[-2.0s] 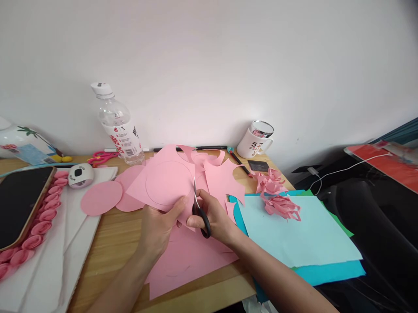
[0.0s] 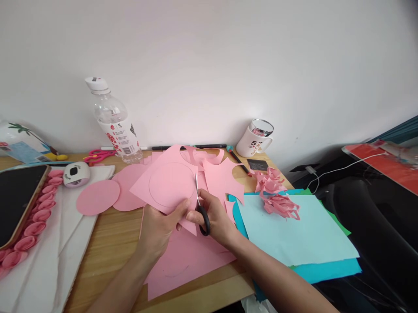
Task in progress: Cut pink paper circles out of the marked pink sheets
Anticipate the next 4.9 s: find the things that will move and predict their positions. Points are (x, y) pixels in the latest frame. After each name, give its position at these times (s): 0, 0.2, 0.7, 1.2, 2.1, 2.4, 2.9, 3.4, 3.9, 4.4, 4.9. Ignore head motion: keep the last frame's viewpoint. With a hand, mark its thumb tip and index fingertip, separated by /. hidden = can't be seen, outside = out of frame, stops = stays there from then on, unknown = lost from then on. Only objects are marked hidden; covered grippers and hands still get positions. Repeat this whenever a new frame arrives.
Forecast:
left hand: (190, 201)/(186, 205) (191, 201)/(186, 205) (189, 200)/(186, 204) (187, 197)/(184, 203) (188, 199)/(183, 200) stops
right hand: (183, 219)/(188, 205) (182, 218)/(189, 205) (182, 216)/(190, 205) (181, 214)/(192, 207) (184, 220)/(194, 204) (184, 218)/(193, 204) (184, 216)/(193, 203) (184, 213)/(191, 204) (184, 212)/(192, 204) (188, 214)/(195, 199) (187, 212)/(195, 199)

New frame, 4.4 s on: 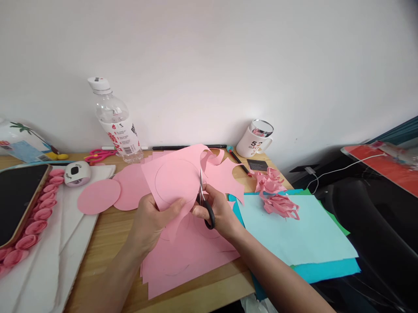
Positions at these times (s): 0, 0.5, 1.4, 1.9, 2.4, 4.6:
left hand: (186, 198)/(184, 197) (185, 198)/(183, 198) (178, 193)/(175, 197) (180, 198)/(176, 206) (179, 198)/(176, 203) (183, 200)/(179, 195)
right hand: (189, 213)/(196, 198) (187, 211)/(195, 199) (191, 208)/(196, 200) (190, 212)/(199, 198) (189, 210)/(198, 198) (183, 220)/(193, 194)

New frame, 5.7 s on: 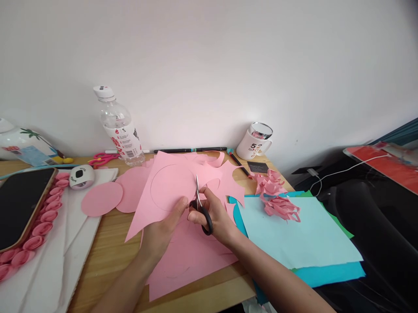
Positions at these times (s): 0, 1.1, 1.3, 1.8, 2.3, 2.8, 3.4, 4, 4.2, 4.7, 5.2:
left hand: (184, 199)/(178, 195) (184, 197)/(181, 200) (183, 197)/(180, 198) (181, 196)/(180, 200) (188, 200)/(185, 201) (187, 199)/(186, 196) (187, 200)/(183, 201) (186, 199)/(183, 193) (185, 198)/(185, 195) (187, 201)/(185, 199) (186, 201)/(182, 195)
right hand: (184, 219)/(194, 197) (184, 215)/(194, 198) (184, 215)/(194, 198) (183, 215)/(193, 199) (180, 225)/(195, 203) (180, 228)/(192, 213) (180, 226)/(198, 217) (181, 220)/(190, 209) (181, 219)/(189, 208) (181, 225)/(190, 210) (183, 224)/(191, 211)

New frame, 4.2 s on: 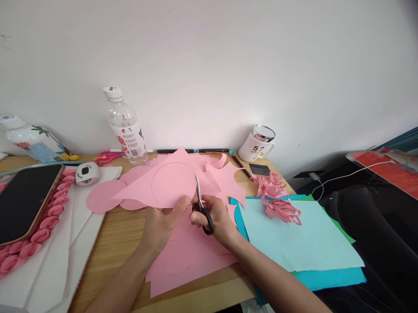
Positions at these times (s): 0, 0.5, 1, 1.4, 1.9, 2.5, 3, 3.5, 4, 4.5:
black-handled scissors: (201, 206) (200, 207) (200, 207) (200, 206) (200, 206) (205, 199) (205, 198) (205, 199) (204, 201) (203, 203)
pink paper piece with drawn circle: (172, 184) (173, 191) (172, 189) (172, 188) (171, 186) (184, 175) (185, 175) (184, 176) (181, 178) (178, 186)
left hand: (188, 197)/(187, 194) (190, 200)/(188, 198) (189, 199)/(185, 194) (191, 199)/(184, 194) (187, 197)/(186, 194) (157, 189)/(157, 179) unknown
right hand: (184, 217)/(191, 207) (184, 223)/(192, 209) (186, 222)/(194, 210) (186, 221)/(193, 211) (186, 219)/(189, 209) (194, 204)/(195, 203) (194, 203)/(194, 202) (194, 204)/(194, 204) (192, 206)/(196, 208) (188, 214)/(196, 206)

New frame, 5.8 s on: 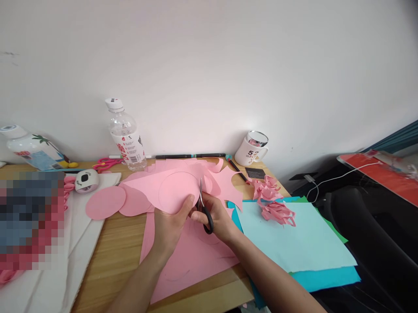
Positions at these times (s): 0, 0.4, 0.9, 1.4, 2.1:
left hand: (193, 194)/(187, 191) (192, 195)/(185, 191) (190, 196)/(186, 203) (189, 196)/(183, 212) (189, 195)/(185, 212)

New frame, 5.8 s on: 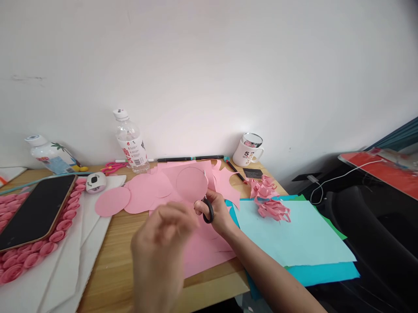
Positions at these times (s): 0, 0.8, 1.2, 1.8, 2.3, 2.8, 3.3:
black-handled scissors: (206, 205) (201, 203) (195, 206) (200, 199) stops
pink paper piece with drawn circle: (191, 183) (179, 183) (168, 181) (178, 185) stops
right hand: (194, 205)/(197, 206) (186, 211)/(194, 206) (185, 225)/(186, 208) (190, 208)/(198, 212) (189, 207)/(197, 212) stops

